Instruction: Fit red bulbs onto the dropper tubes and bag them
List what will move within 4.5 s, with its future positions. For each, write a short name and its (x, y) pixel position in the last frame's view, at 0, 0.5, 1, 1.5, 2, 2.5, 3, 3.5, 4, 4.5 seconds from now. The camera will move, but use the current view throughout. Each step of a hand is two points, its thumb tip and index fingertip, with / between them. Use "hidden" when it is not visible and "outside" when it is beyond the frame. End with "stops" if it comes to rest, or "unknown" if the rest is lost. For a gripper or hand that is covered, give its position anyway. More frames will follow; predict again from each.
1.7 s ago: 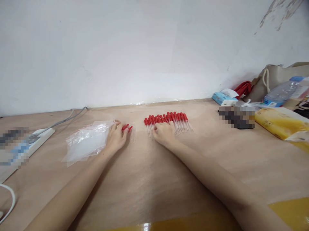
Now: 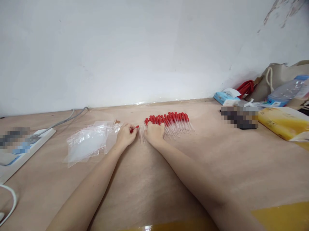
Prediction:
red rubber bulb: (131, 130) (125, 123) (146, 145) (148, 148) (150, 151) (150, 155) (152, 133) hidden hidden hidden
clear dropper tube: hidden hidden (160, 153) (159, 148) (159, 151) (158, 153) (159, 140) hidden hidden hidden
left hand: (137, 128)/(135, 131) (129, 120)/(129, 117) (149, 146)/(151, 145) (150, 151)/(154, 148) (151, 153)/(154, 152) (153, 156)/(156, 156) (141, 140)/(140, 132) (138, 140)/(137, 134) (134, 135)/(136, 131) (131, 133)/(133, 131)
right hand: (147, 130)/(149, 129) (148, 131)/(149, 131) (167, 153)/(168, 148) (165, 148)/(167, 149) (163, 150)/(165, 151) (161, 151)/(162, 155) (162, 144)/(162, 148) (146, 129)/(149, 132) (142, 131)/(146, 134) (140, 133)/(144, 136)

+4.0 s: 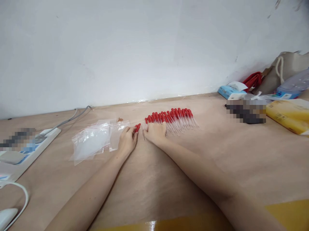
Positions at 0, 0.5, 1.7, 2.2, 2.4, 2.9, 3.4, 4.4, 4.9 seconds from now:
red rubber bulb: (135, 131) (132, 129) (152, 143) (155, 148) (155, 149) (152, 143) (153, 124) hidden hidden
red rubber bulb: hidden hidden (138, 126) (138, 126) (138, 126) (138, 126) (138, 126) (133, 131) (134, 131)
left hand: (137, 132)/(139, 128) (134, 131)/(136, 128) (154, 145)/(156, 144) (157, 149)/(159, 149) (159, 151)/(160, 150) (153, 143)/(155, 138) (140, 134)/(141, 129) (131, 135)/(135, 130) (131, 134)/(135, 128)
right hand: (145, 128)/(149, 131) (143, 130)/(147, 133) (168, 147)/(166, 146) (170, 145)/(167, 148) (169, 146)/(166, 150) (166, 146)/(165, 149) (152, 124)/(156, 130) (147, 128)/(148, 130) (178, 133)/(179, 135)

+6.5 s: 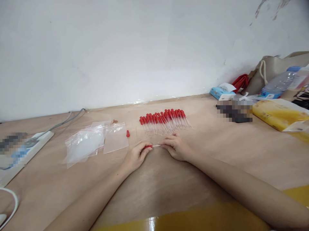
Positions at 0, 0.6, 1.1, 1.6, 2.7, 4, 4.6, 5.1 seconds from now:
red rubber bulb: (148, 147) (149, 150) (149, 131) hidden hidden hidden hidden hidden
clear dropper tube: (157, 146) (157, 150) (155, 138) hidden hidden hidden hidden hidden
red rubber bulb: (128, 133) (128, 133) (127, 134) (127, 135) (134, 135) (150, 149) (151, 148) (165, 116)
clear dropper tube: (136, 133) (136, 133) (136, 133) (136, 133) (148, 130) (157, 148) (156, 147) hidden
left hand: (150, 148)/(152, 147) (152, 152)/(154, 151) (134, 136)/(135, 130) (130, 136)/(132, 136) (136, 137)/(137, 133) (153, 151)/(154, 150) (152, 150)/(154, 147) (128, 138)/(122, 132)
right hand: (163, 145)/(159, 146) (161, 148)/(159, 151) (155, 138)/(159, 144) (138, 126)/(141, 129) (153, 134)/(152, 134) (163, 147)/(159, 149) (161, 149)/(157, 150) (169, 117)/(167, 117)

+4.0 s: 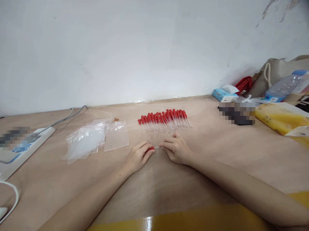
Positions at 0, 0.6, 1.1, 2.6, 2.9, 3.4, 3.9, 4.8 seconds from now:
red rubber bulb: (151, 148) (152, 147) (167, 116) hidden hidden hidden hidden hidden
clear zip bag: (116, 136) (116, 136) (114, 133) (158, 150) (158, 149) (156, 150) stops
clear dropper with red bulb: hidden hidden hidden hidden (169, 116) (169, 113) (190, 131) (162, 154)
left hand: (154, 150)/(155, 149) (152, 149)/(154, 146) (129, 136)/(123, 130) (149, 160)/(157, 151) (151, 160)/(157, 152) (151, 160)/(157, 152) (151, 159)/(155, 146) (153, 162)/(155, 146)
right hand: (164, 146)/(159, 148) (162, 148)/(157, 149) (171, 117)/(169, 117) (176, 137)/(175, 139) (166, 117)/(170, 118) (170, 114)/(171, 117) (186, 130)/(194, 123) (172, 154)/(171, 153)

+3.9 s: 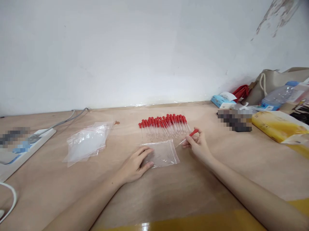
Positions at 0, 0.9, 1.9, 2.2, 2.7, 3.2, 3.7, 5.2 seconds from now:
clear dropper with red bulb: (189, 136) (162, 158) (165, 160) stops
clear dropper with red bulb: hidden hidden (174, 121) (170, 116) (181, 118) (183, 143) (167, 156) (165, 157)
left hand: (151, 163)/(155, 150) (153, 166)/(156, 150) (148, 165)/(154, 159) (148, 165)/(154, 159) (148, 165)/(156, 159) (149, 164)/(156, 153) (149, 165)/(156, 152) (149, 164)/(156, 155)
right hand: (186, 135)/(193, 128) (172, 158)/(171, 158) (173, 122)/(173, 120) (167, 115)/(167, 115) (183, 107)/(185, 110) (188, 136)/(190, 139) (176, 155)/(174, 155) (190, 136)/(199, 127)

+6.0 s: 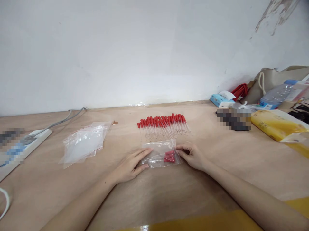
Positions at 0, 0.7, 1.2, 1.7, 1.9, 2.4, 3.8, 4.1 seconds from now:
clear dropper with red bulb: hidden (176, 117) (194, 116) (179, 144) (173, 148) (161, 151) stops
clear dropper with red bulb: hidden hidden hidden hidden hidden hidden (187, 130) (189, 138)
left hand: (147, 165)/(153, 149) (147, 165)/(154, 159) (148, 166)/(155, 156) (148, 165)/(154, 153) (148, 166)/(155, 152) (147, 165)/(155, 155) stops
right hand: (177, 151)/(173, 151) (172, 114)/(173, 114) (190, 113)/(192, 114) (182, 140)/(186, 140) (177, 147)/(179, 147) (172, 153)/(169, 152) (184, 128)/(194, 118) (184, 137)/(193, 128)

